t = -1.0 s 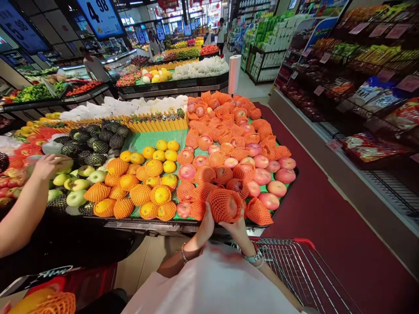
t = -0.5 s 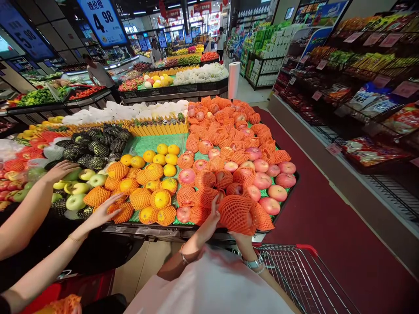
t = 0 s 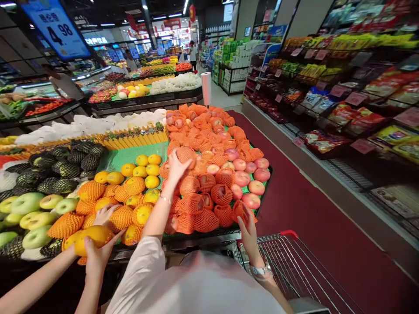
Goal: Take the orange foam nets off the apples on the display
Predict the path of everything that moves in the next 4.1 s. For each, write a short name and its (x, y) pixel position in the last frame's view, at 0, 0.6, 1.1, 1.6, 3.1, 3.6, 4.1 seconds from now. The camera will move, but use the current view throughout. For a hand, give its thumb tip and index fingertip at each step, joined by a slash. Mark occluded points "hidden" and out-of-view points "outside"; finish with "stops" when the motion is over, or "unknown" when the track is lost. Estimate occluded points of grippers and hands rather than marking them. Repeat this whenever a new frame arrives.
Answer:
orange foam net: hidden outside outside (354, 304) (195, 224) (199, 217) (208, 228)
right hand: (238, 217)/(243, 206) outside unknown

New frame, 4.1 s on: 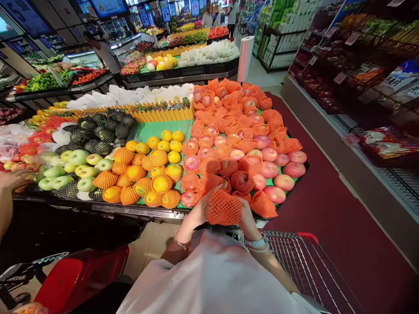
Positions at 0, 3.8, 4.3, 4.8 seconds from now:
apple in orange foam net: hidden (239, 202) (230, 198) (230, 200)
left hand: (217, 204)/(222, 190) (224, 199)/(229, 184) (140, 178)/(141, 156) (136, 167)/(136, 161)

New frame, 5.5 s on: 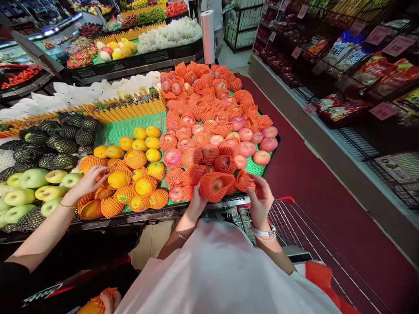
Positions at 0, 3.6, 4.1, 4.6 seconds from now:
left hand: (108, 178)/(112, 169) (226, 174)/(227, 173) (228, 174)/(229, 173) (219, 175)/(220, 173)

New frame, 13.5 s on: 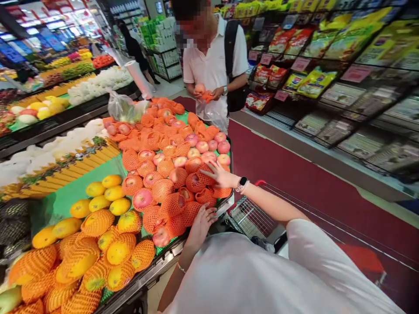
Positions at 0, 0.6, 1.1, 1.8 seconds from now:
orange foam net: hidden (296, 269) (267, 249) (217, 215)
left hand: (205, 208)/(208, 205) (236, 207)/(237, 205) (242, 206)/(242, 206) (202, 211)/(201, 207)
right hand: (214, 183)/(203, 171) (299, 246)/(304, 242) unknown

